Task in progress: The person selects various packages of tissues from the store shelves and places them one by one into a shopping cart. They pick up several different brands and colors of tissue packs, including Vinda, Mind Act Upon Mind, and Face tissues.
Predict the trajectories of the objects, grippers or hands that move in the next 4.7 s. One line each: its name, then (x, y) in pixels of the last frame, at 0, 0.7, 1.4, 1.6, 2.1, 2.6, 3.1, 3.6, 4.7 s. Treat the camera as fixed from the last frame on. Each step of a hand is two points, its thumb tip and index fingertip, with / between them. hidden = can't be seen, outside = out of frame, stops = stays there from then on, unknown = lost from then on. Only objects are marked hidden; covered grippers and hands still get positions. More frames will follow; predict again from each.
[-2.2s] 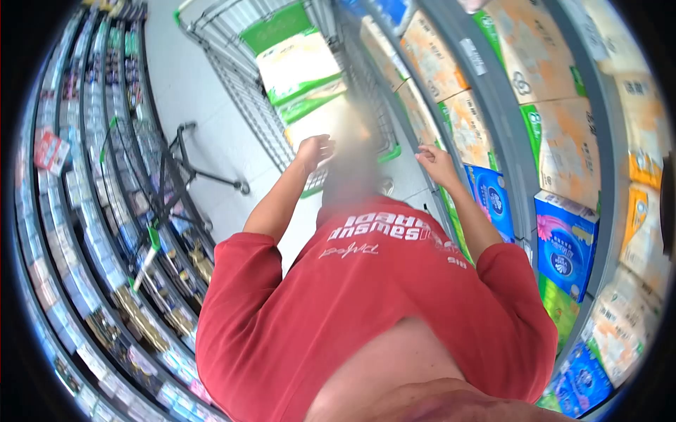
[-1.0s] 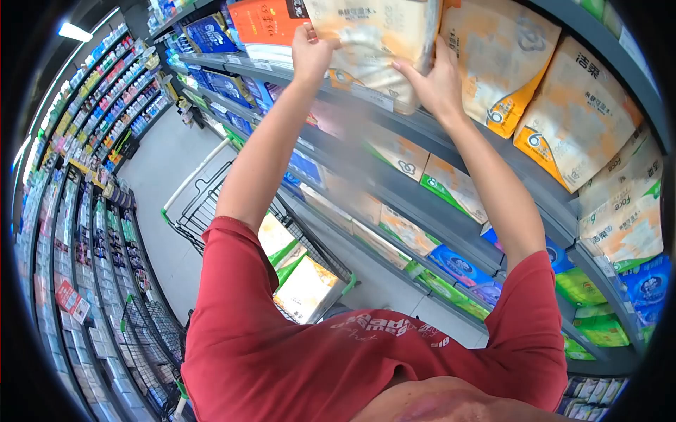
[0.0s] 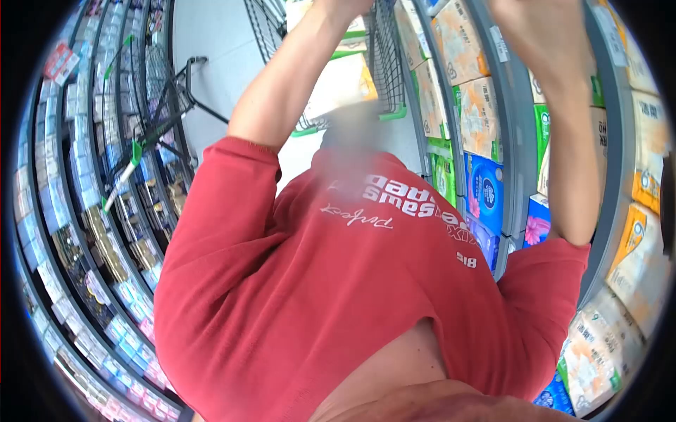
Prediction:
wire shopping cart with green trim: (338, 53) (338, 53) (332, 19) (343, 17) (336, 18) (329, 12) (314, 30) (298, 16) outside
left hand: outside (324, 119)/(329, 115) (289, 119)/(294, 128) (294, 118)/(292, 126) (292, 118)/(287, 116) (295, 111)/(295, 116) (294, 139)/(298, 144) (282, 128)/(285, 136) (294, 15)/(288, 7)

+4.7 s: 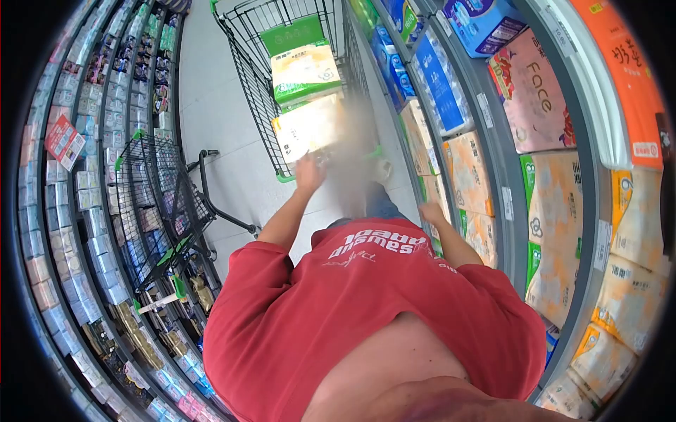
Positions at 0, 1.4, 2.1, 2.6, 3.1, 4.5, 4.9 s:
wire shopping cart with green trim: (301, 79) (296, 26) (290, 15) stops
long orange tissue pack: (627, 74) (627, 74) (627, 74) hidden hidden outside (295, 32)
left hand: (320, 166)/(313, 154) (327, 97)/(322, 101) outside unknown
right hand: (418, 210)/(421, 212) (398, 133)/(399, 138) (466, 49)/(472, 49) unknown

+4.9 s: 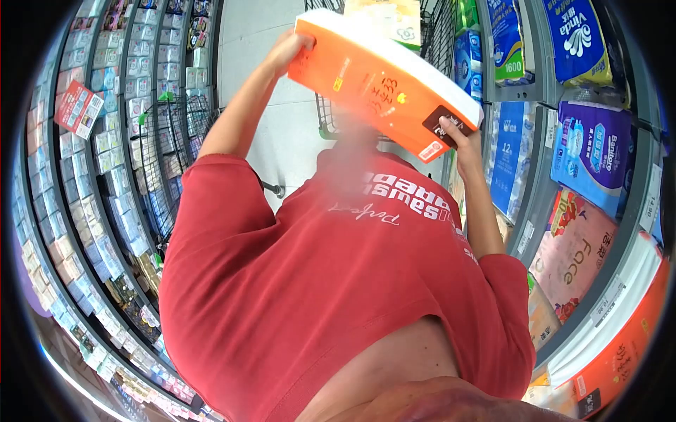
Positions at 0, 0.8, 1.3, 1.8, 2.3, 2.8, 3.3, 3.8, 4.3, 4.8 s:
long orange tissue pack: (380, 87) (377, 71) (350, 65) (351, 57) (352, 71) stops
long orange tissue pack: hidden hidden hidden hidden (625, 346) (628, 353) (632, 343) (618, 349) (614, 278) (569, 162)
left hand: (309, 46)/(315, 45) (351, 14)/(350, 19) (359, 48)/(362, 30) (355, 92)/(355, 64) (565, 99)/(586, 87) unknown
right hand: (443, 122)/(457, 107) (433, 112)/(425, 114) (359, 141)/(363, 139) (401, 139)/(408, 135) (525, 256)/(531, 238) (581, 398)/(578, 406) (586, 395)/(581, 398) (564, 405)/(566, 409) unknown

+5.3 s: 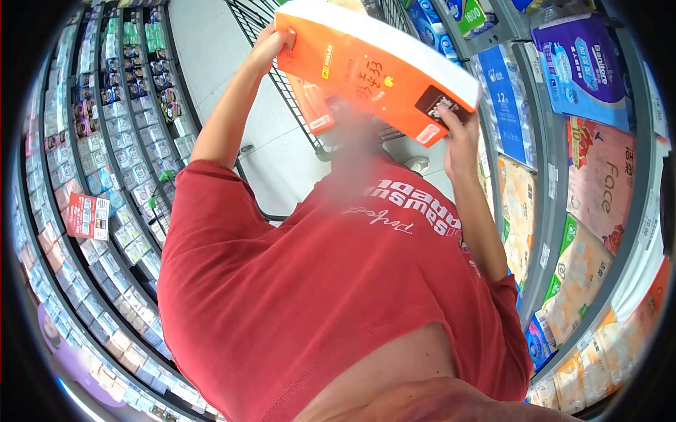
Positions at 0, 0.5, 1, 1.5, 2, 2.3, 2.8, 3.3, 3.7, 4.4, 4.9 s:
wire shopping cart with green trim: (322, 53) (322, 53) (322, 53) (322, 53) (322, 53) (322, 53) (343, 17) (334, 14) (321, 3) outside outside
long orange tissue pack: (375, 74) (367, 57) (372, 60) (380, 59) stops
left hand: (291, 41)/(295, 35) outside (365, 79)/(359, 57) (365, 105)/(358, 83) (389, 120)/(373, 91) (388, 114)/(379, 95) (359, 150)/(356, 146) (367, 147)/(360, 146) (366, 131)/(350, 128) (335, 61)/(321, 65) (317, 46)/(306, 18)
right hand: (442, 108)/(459, 92) (401, 99)/(396, 95) (390, 114)/(392, 113) (441, 156)/(440, 153) (459, 213)/(454, 220) (465, 202)/(462, 203) (462, 212)/(461, 215) (478, 185)/(477, 185) (470, 185)/(469, 190) (461, 130)/(460, 134) (447, 104)/(447, 105)

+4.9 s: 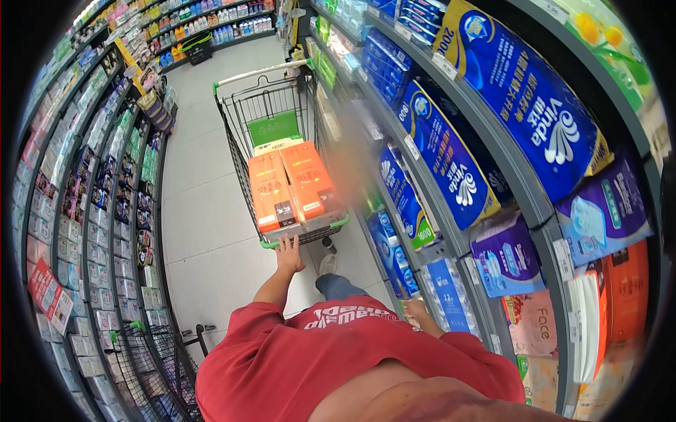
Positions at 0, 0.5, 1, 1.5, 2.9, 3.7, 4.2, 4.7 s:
wire shopping cart with green trim: (282, 153) (273, 119) (263, 98) (257, 83) (253, 59) stops
blue Vinda tissue pack: hidden (387, 1) (387, 1) (387, 1) (387, 1) outside outside outside
left hand: (302, 264)/(295, 235) (287, 217)/(282, 192) (272, 182)/(268, 159) (262, 134)/(262, 132) (286, 93)/(284, 96) outside unknown
right hand: (402, 305)/(402, 306) (379, 243)/(380, 245) (370, 215)/(371, 217) (354, 199)/(357, 203) (348, 13)/(355, 8) outside unknown

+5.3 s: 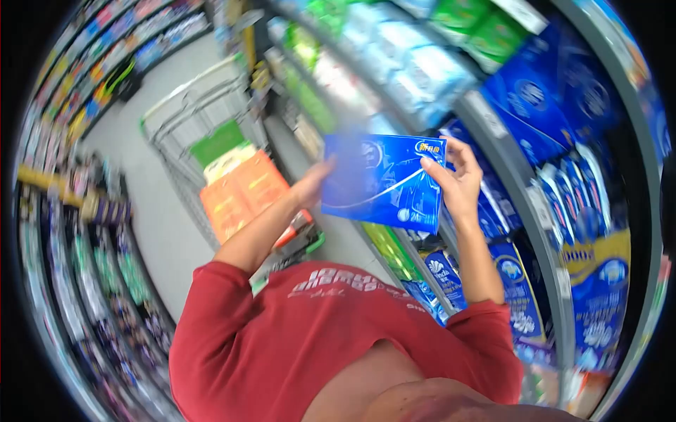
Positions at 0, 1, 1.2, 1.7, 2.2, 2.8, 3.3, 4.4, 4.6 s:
blue Vinda tissue pack: (382, 181) (209, 164) (196, 158) (205, 165) stops
blue Vinda tissue pack: (584, 90) (584, 90) (584, 90) (584, 90) (584, 90) (585, 95) (581, 100) (419, 150) (348, 169)
left hand: (335, 164)/(347, 160) (193, 172)/(199, 172) (188, 170)/(178, 176) (206, 153)/(194, 152) (385, 89)/(387, 66) (545, 65)/(535, 40) (537, 48)/(540, 37) (376, 136)/(383, 120) (314, 172)/(319, 165)
right hand: (424, 163)/(438, 144) (228, 145)/(231, 153) (219, 152)/(233, 144) (261, 150)/(268, 144) (377, 119)/(379, 103) (590, 123)/(604, 126) (603, 126)/(612, 130) (446, 197)/(483, 176) (383, 190)/(403, 167)

